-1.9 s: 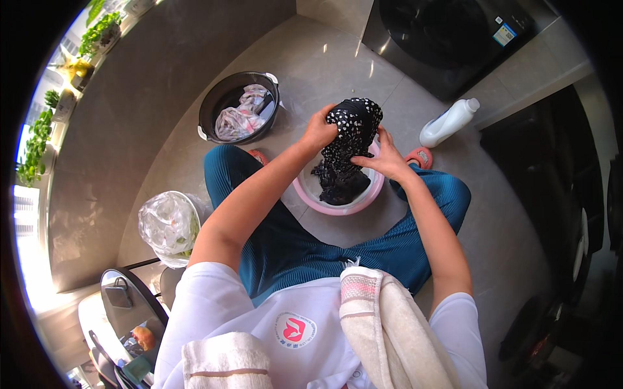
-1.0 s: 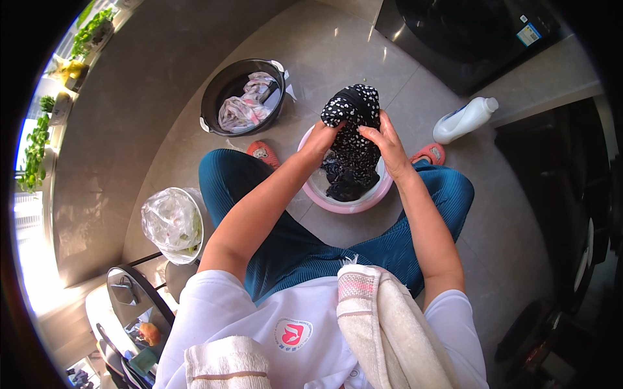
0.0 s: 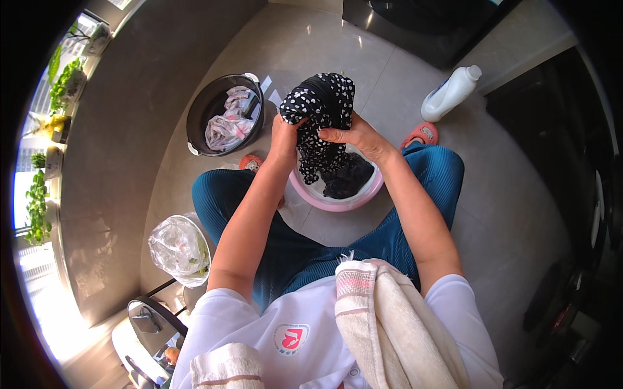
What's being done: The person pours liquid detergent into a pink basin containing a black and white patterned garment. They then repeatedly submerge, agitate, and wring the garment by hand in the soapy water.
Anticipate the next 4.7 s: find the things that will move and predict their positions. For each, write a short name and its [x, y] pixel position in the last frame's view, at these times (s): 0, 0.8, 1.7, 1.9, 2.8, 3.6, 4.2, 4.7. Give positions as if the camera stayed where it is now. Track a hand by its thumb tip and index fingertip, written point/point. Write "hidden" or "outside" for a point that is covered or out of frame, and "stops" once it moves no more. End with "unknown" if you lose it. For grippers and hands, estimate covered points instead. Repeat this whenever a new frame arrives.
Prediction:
black and white patterned garment: [319, 122] [330, 123] [344, 139] [341, 142] [336, 164] [334, 150] [333, 125] [328, 137]
left hand: [303, 108]/[311, 103] [307, 101]/[319, 92] [334, 102]/[331, 85] [340, 97]/[338, 73] [353, 108]/[337, 112] [338, 87]/[329, 103] [318, 71]/[352, 71] [343, 100]/[337, 104]
right hand: [321, 131]/[319, 107] [331, 132]/[324, 105] [334, 131]/[331, 117] [333, 137]/[326, 123] [314, 149]/[323, 134] [315, 142]/[337, 121] [329, 140]/[318, 118] [312, 156]/[313, 136]

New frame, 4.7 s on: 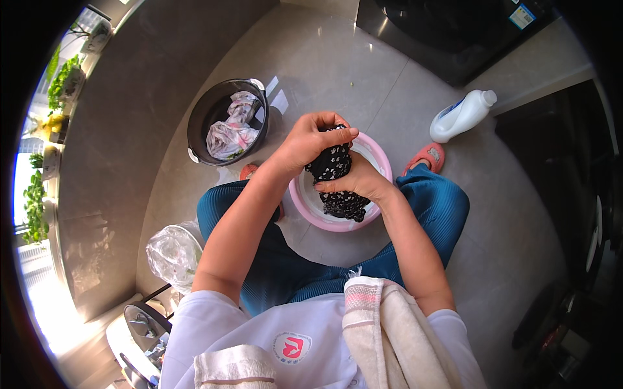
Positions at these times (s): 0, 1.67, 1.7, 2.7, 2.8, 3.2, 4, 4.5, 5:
black and white patterned garment: [336, 170] [340, 167] [340, 166] [336, 188] [334, 188] [341, 163] [353, 192] [351, 204] [350, 201]
left hand: [355, 133]/[348, 135] [368, 144]/[378, 132] [369, 144]/[373, 136] [364, 125]/[353, 131] [365, 123]/[353, 131] [327, 104]/[337, 105] [337, 170]/[357, 173] [339, 174]/[338, 165] [336, 161]/[332, 153]
right hand: [318, 189]/[320, 164] [333, 179]/[321, 153] [332, 180]/[321, 153] [321, 161]/[337, 145] [321, 161]/[339, 142] [323, 164]/[335, 139] [331, 223]/[346, 191] [364, 200]/[366, 176] [346, 207]/[334, 206]

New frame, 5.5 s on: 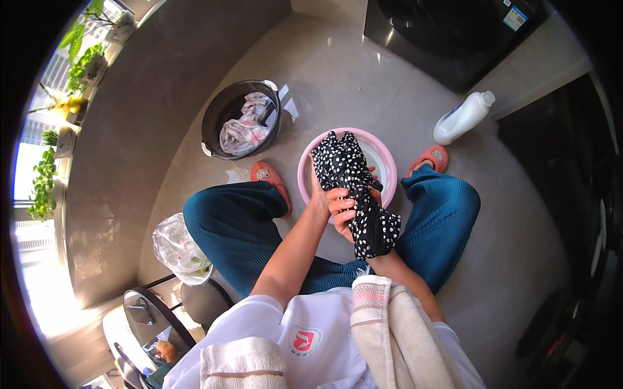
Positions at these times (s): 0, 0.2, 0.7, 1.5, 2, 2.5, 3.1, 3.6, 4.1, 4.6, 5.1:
black and white patterned garment: [354, 190] [353, 193] [339, 191] [335, 197] [359, 188] [358, 191] [337, 194] [341, 193] [351, 183] [355, 174] [350, 149]
left hand: [314, 154]/[351, 151] [305, 141]/[342, 136] [358, 150]/[351, 152] [369, 160]/[349, 142] [317, 114]/[354, 119] [352, 123]/[362, 141] [369, 162]/[359, 158] [362, 159]/[353, 156] [357, 175]/[361, 146] [349, 198]/[345, 167] [315, 106]/[329, 117]
right hand: [373, 189]/[344, 189] [369, 190]/[342, 191] [339, 183]/[329, 187] [328, 180]/[339, 171] [367, 169]/[347, 178] [364, 167]/[338, 174] [340, 173]/[332, 175] [331, 180]/[333, 174] [376, 169]/[349, 171] [404, 158]/[391, 152] [357, 168]/[374, 123]

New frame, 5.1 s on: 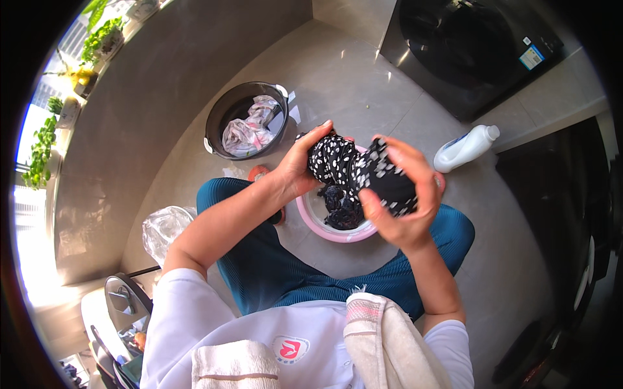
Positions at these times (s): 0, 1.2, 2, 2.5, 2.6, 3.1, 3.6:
black and white patterned garment: [358, 171] [353, 190] [343, 171] [382, 181] [386, 169] [346, 182] [261, 129]
left hand: [328, 122]/[340, 135] [374, 153]/[370, 162] [346, 133]/[347, 148] [322, 134]/[320, 135] [323, 136]/[320, 134] [355, 208]/[358, 164] [255, 131]/[248, 112]
right hand: [365, 193]/[389, 153] [313, 223]/[309, 216] [356, 189]/[359, 173] [414, 147]/[419, 134] [425, 149]/[429, 137] [348, 149]/[356, 127] [369, 193]/[373, 188]

